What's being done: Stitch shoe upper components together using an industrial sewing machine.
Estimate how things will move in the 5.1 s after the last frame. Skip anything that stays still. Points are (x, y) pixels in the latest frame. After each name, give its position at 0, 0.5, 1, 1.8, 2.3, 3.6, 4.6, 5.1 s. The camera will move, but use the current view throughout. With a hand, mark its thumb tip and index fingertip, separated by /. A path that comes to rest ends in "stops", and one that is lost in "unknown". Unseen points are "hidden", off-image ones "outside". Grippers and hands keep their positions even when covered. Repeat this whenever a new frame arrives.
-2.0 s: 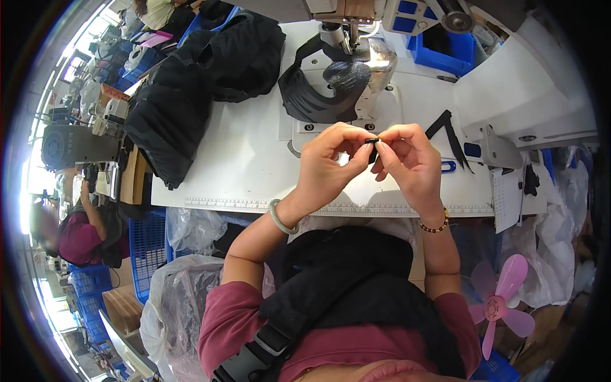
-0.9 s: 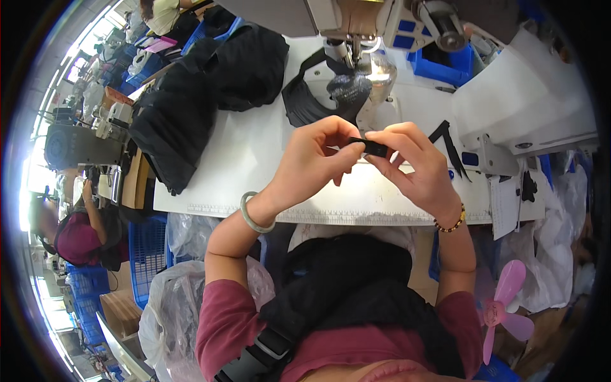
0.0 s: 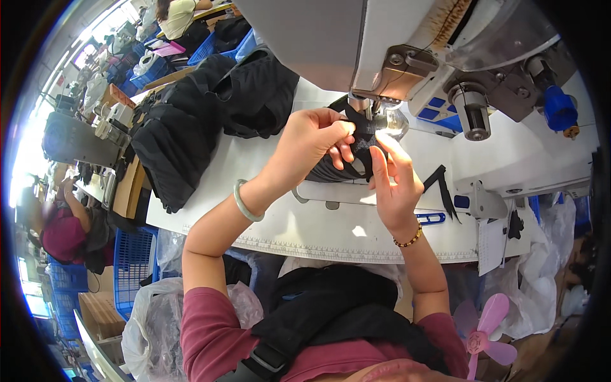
black shoe upper: (342, 158) (342, 157) (338, 159) (340, 152) (316, 160) (273, 201) (194, 219) (173, 172)
left hand: (350, 125)/(349, 135) (359, 121)/(355, 131) (358, 120)/(357, 124) (352, 105)/(349, 116) (315, 154)/(323, 142) (289, 200)/(280, 177) (185, 210)/(192, 196) (150, 182)/(155, 180)
right hand: (372, 157)/(380, 140) (369, 158)/(374, 136) (363, 158)/(371, 138) (373, 146)/(391, 146) (331, 195)/(349, 179) (308, 207)/(312, 183) (220, 280)/(207, 275) (177, 233)/(170, 223)

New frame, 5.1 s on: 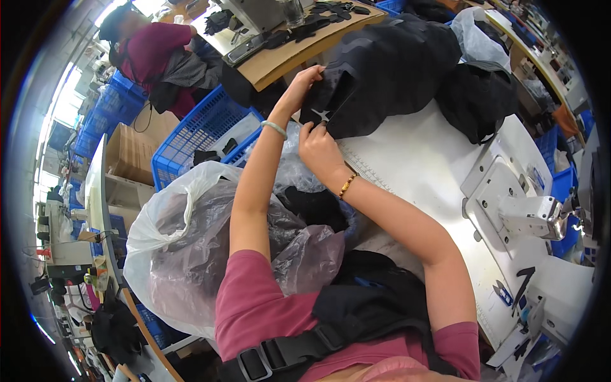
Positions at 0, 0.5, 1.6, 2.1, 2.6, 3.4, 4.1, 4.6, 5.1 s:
black shoe upper: (358, 86) (370, 74) (383, 77) stops
black shoe upper: (475, 100) (475, 100) (524, 117) (519, 206) (523, 208) (522, 208) (521, 202) (517, 198) (517, 198)
bunch of long black strips: (520, 291) (520, 291) (520, 291) (520, 291) (520, 291) (520, 291) (520, 291) (523, 271) (503, 266)
left hand: (316, 73)/(323, 76) (330, 64)/(332, 58) (538, 137)/(528, 127) (537, 208)/(533, 185) (549, 192)/(544, 195) (549, 194)/(544, 197) (515, 226)/(518, 222) (497, 274)/(505, 271) (503, 257)/(497, 257)
right hand: (309, 141)/(311, 126) (320, 130)/(325, 121) (493, 224)/(518, 192) (531, 245)/(519, 246) (538, 230)/(533, 224) (531, 231)/(527, 226) (514, 289)/(516, 291) (517, 272)/(518, 273) (502, 281)/(508, 277)

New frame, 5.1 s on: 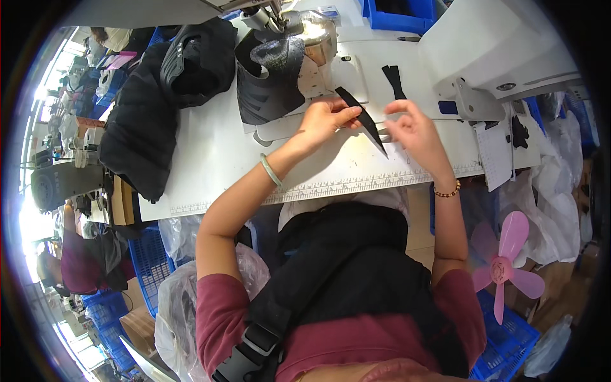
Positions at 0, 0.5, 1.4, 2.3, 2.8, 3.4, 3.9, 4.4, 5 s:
black shoe upper: (269, 78) (269, 78) (269, 78) (269, 78) (269, 78) (274, 96) (286, 91) (282, 94) (277, 93)
black webbing strip: hidden hidden (368, 124) (338, 118) (326, 113) (270, 46) (291, 50) (290, 46) (285, 42)
bunch of long black strips: (363, 118) (380, 123) (378, 107) stops
left hand: (359, 110)/(359, 115) (377, 113)/(374, 118) (356, 120)/(365, 102) (335, 119)/(333, 111) (309, 113)/(309, 113) (252, 44)/(260, 53) (272, 46)/(277, 60) (272, 47)/(272, 57) (278, 41)/(283, 44)
right hand: (387, 126)/(390, 115) (399, 123)/(404, 119) (374, 127)/(372, 120) (345, 116)/(353, 105) (335, 128)/(333, 105) (297, 55)/(307, 62) (307, 73)/(308, 58) (304, 75)/(302, 53) (297, 81)/(295, 51)

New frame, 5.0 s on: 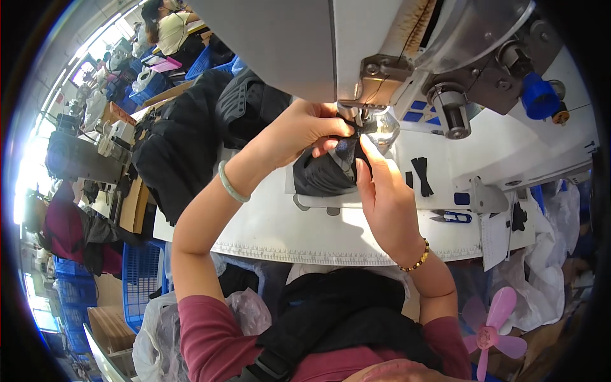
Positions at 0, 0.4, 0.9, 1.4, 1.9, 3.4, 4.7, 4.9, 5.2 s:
black shoe upper: (329, 167) (333, 173) (332, 168) (313, 194) (254, 182) (272, 207) (166, 177) stops
left hand: (350, 127)/(352, 129) (348, 123)/(352, 126) (353, 112)/(355, 116) (303, 182)/(305, 171) (243, 181)/(237, 131) (238, 202)/(268, 197) (139, 180)/(141, 177) (166, 173)/(163, 170) (263, 136)/(261, 131)
right hand: (359, 168)/(364, 142) (363, 163)/(367, 140) (367, 155)/(385, 154) (321, 233)/(335, 209) (267, 188)/(268, 155) (294, 279)/(292, 267) (182, 240)/(179, 228) (214, 257)/(209, 250) (286, 240)/(271, 233)

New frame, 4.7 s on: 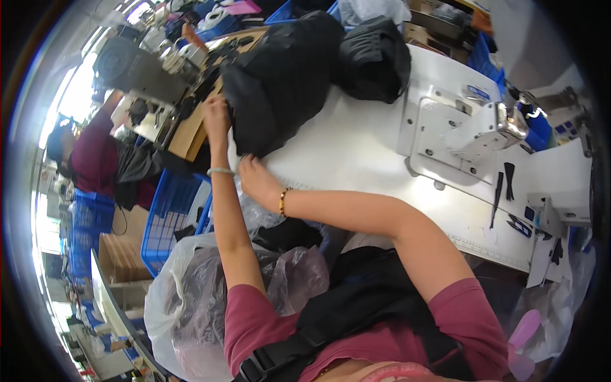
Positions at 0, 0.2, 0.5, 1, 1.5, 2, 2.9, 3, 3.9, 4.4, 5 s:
black shoe upper: (267, 100) (283, 101) stops
black shoe upper: (372, 59) (372, 59) (387, 59) (456, 151) (488, 142) (496, 137) (484, 142) stops
bunch of long black strips: (496, 197) (496, 197) (496, 197) (496, 197) (496, 197) (496, 197) (496, 197) (496, 197) (501, 207) (509, 206) (519, 204)
left hand: (231, 95)/(234, 94) (291, 88)/(289, 84) (392, 92)/(392, 87) (463, 116)/(446, 127) (492, 106)/(486, 107) (493, 113)/(489, 121) (479, 117)/(476, 110) (475, 151)/(477, 136) (478, 198)/(495, 194) (498, 189)/(514, 186) (503, 198)/(518, 197)
right hand: (262, 171)/(262, 157) (299, 198)/(294, 188) (391, 200)/(381, 188) (468, 159)/(457, 170) (501, 143)/(491, 143) (497, 153)/(487, 149) (500, 176)/(500, 169) (509, 193)/(514, 190) (501, 202)/(504, 209) (511, 206)/(510, 207) (512, 217)/(518, 204)

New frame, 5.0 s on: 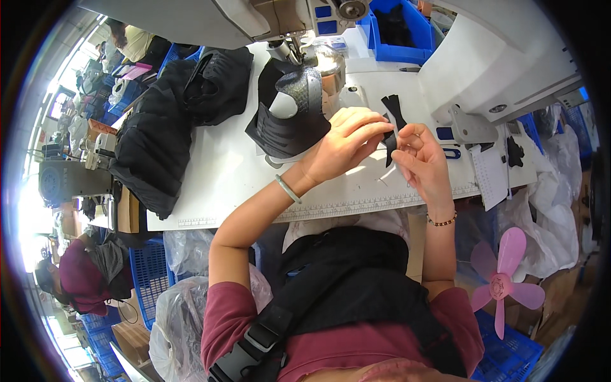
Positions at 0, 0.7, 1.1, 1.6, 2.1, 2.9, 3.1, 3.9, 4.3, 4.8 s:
black webbing strip: (390, 145) (381, 148) (371, 152) (359, 154) (342, 156) (304, 76) (303, 76) (309, 76) (303, 78) hidden
bunch of long black strips: (381, 138) (365, 130) (365, 130) (365, 130) (365, 130) (365, 130) (365, 130) (365, 130) hidden hidden
left hand: (376, 138)/(389, 127) (375, 159)/(381, 145) (365, 152)/(368, 142) (350, 152)/(346, 150) (328, 156)/(326, 154) (287, 74)/(289, 87) (289, 76)/(290, 87) (298, 76)/(298, 79) (296, 74)/(295, 77) (290, 58)/(283, 69)
right hand: (395, 152)/(399, 133) (387, 155)/(390, 149) (377, 151)/(380, 146) (366, 164)/(373, 141) (346, 167)/(346, 142) (321, 101)/(326, 85) (323, 103)/(318, 80) (320, 104)/(314, 82) (313, 103)/(312, 83) (317, 89)/(330, 80)

